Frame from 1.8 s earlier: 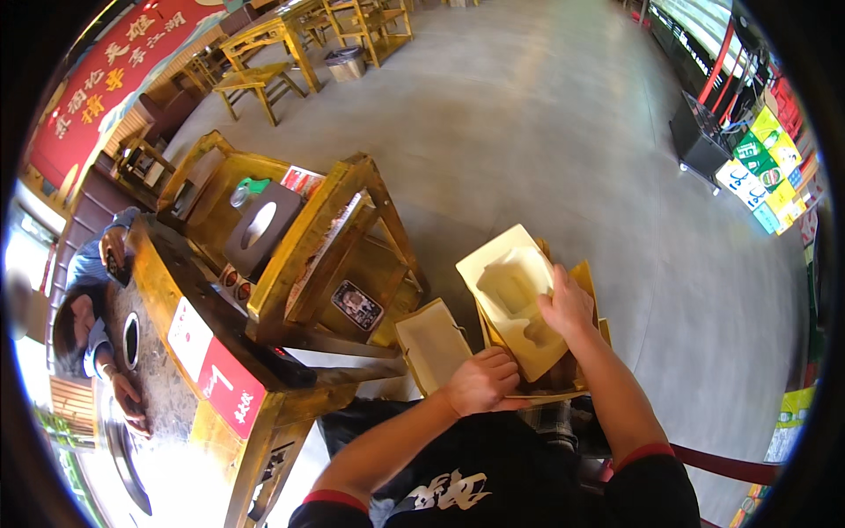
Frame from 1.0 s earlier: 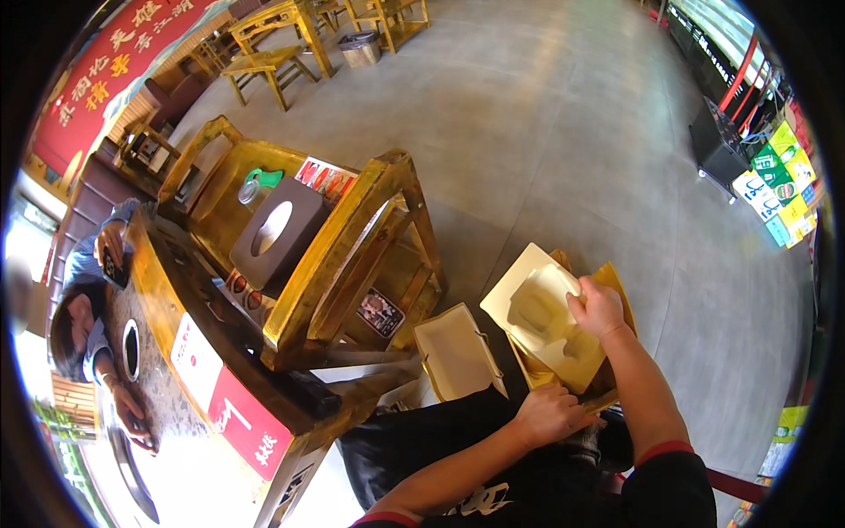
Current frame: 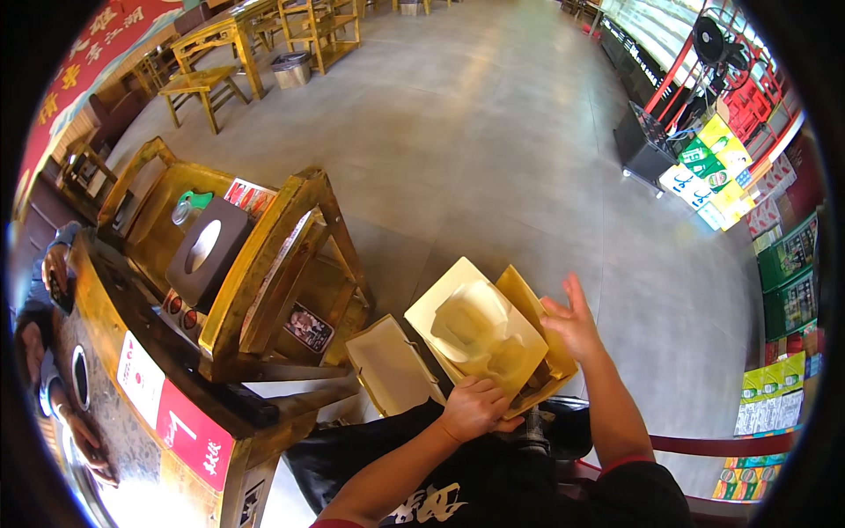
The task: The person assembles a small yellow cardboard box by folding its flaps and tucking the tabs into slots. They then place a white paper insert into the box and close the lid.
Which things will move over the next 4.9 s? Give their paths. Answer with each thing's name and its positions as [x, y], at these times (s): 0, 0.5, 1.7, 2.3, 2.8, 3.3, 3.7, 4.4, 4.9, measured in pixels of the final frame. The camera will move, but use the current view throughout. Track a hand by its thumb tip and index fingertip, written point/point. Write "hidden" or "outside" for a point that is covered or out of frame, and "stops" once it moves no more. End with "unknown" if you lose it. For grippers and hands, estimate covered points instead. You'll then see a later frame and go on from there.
yellow cardboard box: [535, 363] [520, 362] [515, 376] [488, 375] [493, 355] [491, 362] [493, 358] [469, 369] [467, 368]
pale yellow molded insert tray: [475, 330] [482, 327] [531, 290] [608, 199] [562, 302] [550, 323] [537, 312] [565, 265] [529, 284]
left hand: [517, 418]/[496, 410] [527, 422]/[504, 416] [549, 453]/[530, 446] [516, 465]/[511, 453] [456, 400]/[453, 375] [447, 399]/[448, 377] [456, 392]/[420, 343] [444, 397]/[447, 394] [442, 402]/[435, 394]
right hand: [537, 322]/[557, 280] [518, 354]/[535, 330] [556, 232]/[569, 247] [635, 164]/[644, 179] [588, 289]/[591, 301] [570, 328]/[569, 328] [556, 310]/[556, 303] [578, 304]/[574, 292] [539, 312]/[536, 307]

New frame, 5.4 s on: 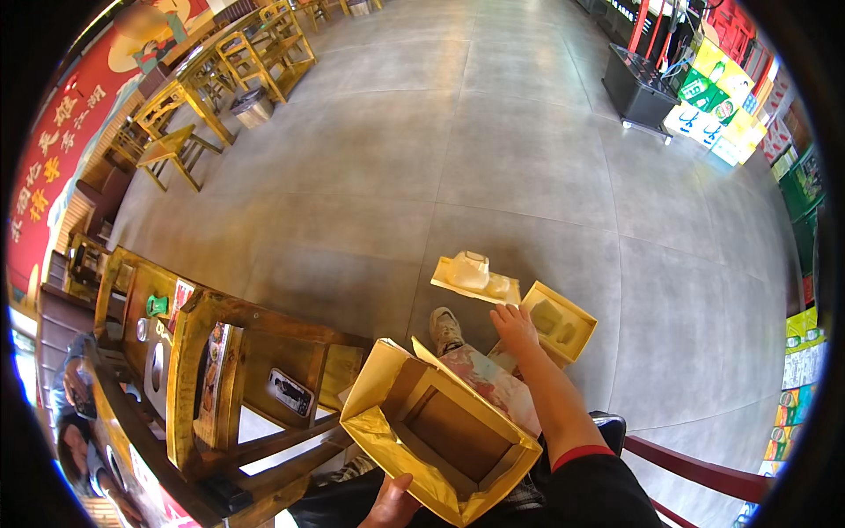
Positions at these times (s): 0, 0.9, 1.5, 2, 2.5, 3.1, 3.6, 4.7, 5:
yellow cardboard box: [441, 430] [478, 416] [478, 413] [462, 428] [455, 430] [447, 432] [448, 431] [415, 521] [415, 511]
left hand: [406, 473]/[418, 457] [469, 480]/[444, 441] [471, 476]/[443, 444] [462, 502]/[472, 488] [493, 519]/[475, 515] [484, 512]/[468, 516] [480, 513]/[463, 514] outside outside
right hand: [501, 326]/[494, 313] [527, 378]/[548, 357] [525, 378]/[544, 353] [491, 512]/[506, 502] [495, 509]/[501, 506] [489, 508]/[497, 508] [484, 509]/[497, 510] outside outside

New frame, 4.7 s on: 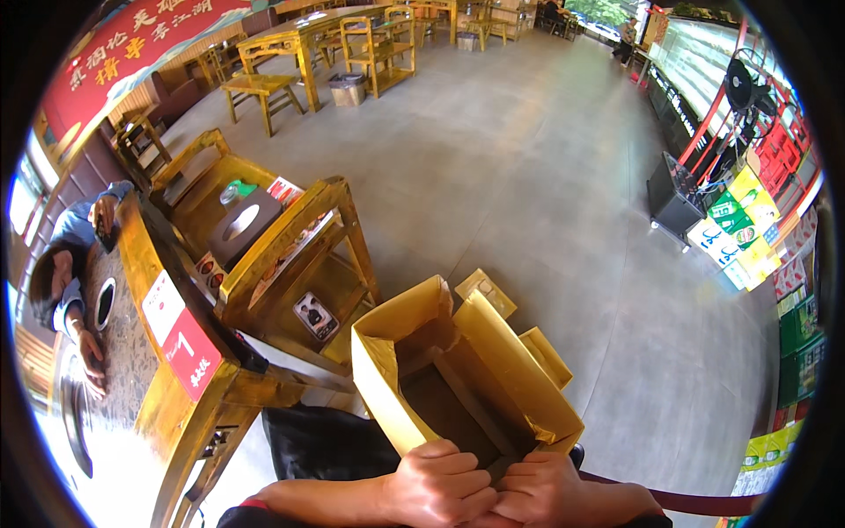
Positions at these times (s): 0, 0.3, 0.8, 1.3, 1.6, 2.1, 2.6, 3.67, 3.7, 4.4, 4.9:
yellow cardboard box: [462, 383] [445, 397] [485, 377] [465, 397] [456, 394] [457, 396] [464, 393] [484, 388] [482, 387] [486, 395] [460, 392]
left hand: [501, 507]/[479, 490] [483, 496]/[445, 483] [447, 377]/[419, 339] [412, 348]/[408, 324] [402, 353]/[398, 331] [396, 363]/[400, 344] [400, 355]/[398, 322] [496, 472]/[490, 471] [495, 473]/[489, 471] [492, 495]/[489, 493] [452, 481]/[454, 474]
right hand: [477, 514]/[507, 504] [465, 501]/[486, 495] [442, 475]/[461, 475] [447, 320]/[458, 314] [474, 308]/[494, 281] [511, 342]/[520, 317] [509, 337]/[520, 324] [531, 413]/[557, 379] [530, 414]/[556, 380] [537, 424]/[565, 397] [539, 399]/[549, 380]

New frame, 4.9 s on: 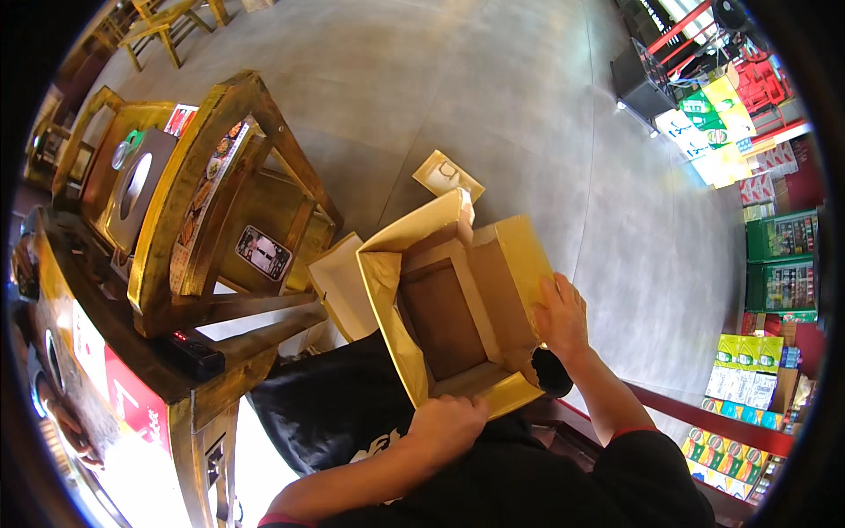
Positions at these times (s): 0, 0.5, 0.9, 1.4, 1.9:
yellow cardboard box: [452, 310] [463, 309] [471, 316] [449, 308] [468, 304]
left hand: [468, 421]/[468, 411] [467, 419]/[471, 409] [456, 420]/[463, 409] [450, 415]/[455, 399] [448, 366]/[444, 361]
right hand: [539, 305]/[547, 282] [499, 372]/[500, 370] [496, 373]/[500, 368] [512, 338]/[513, 331] [447, 420]/[459, 403]

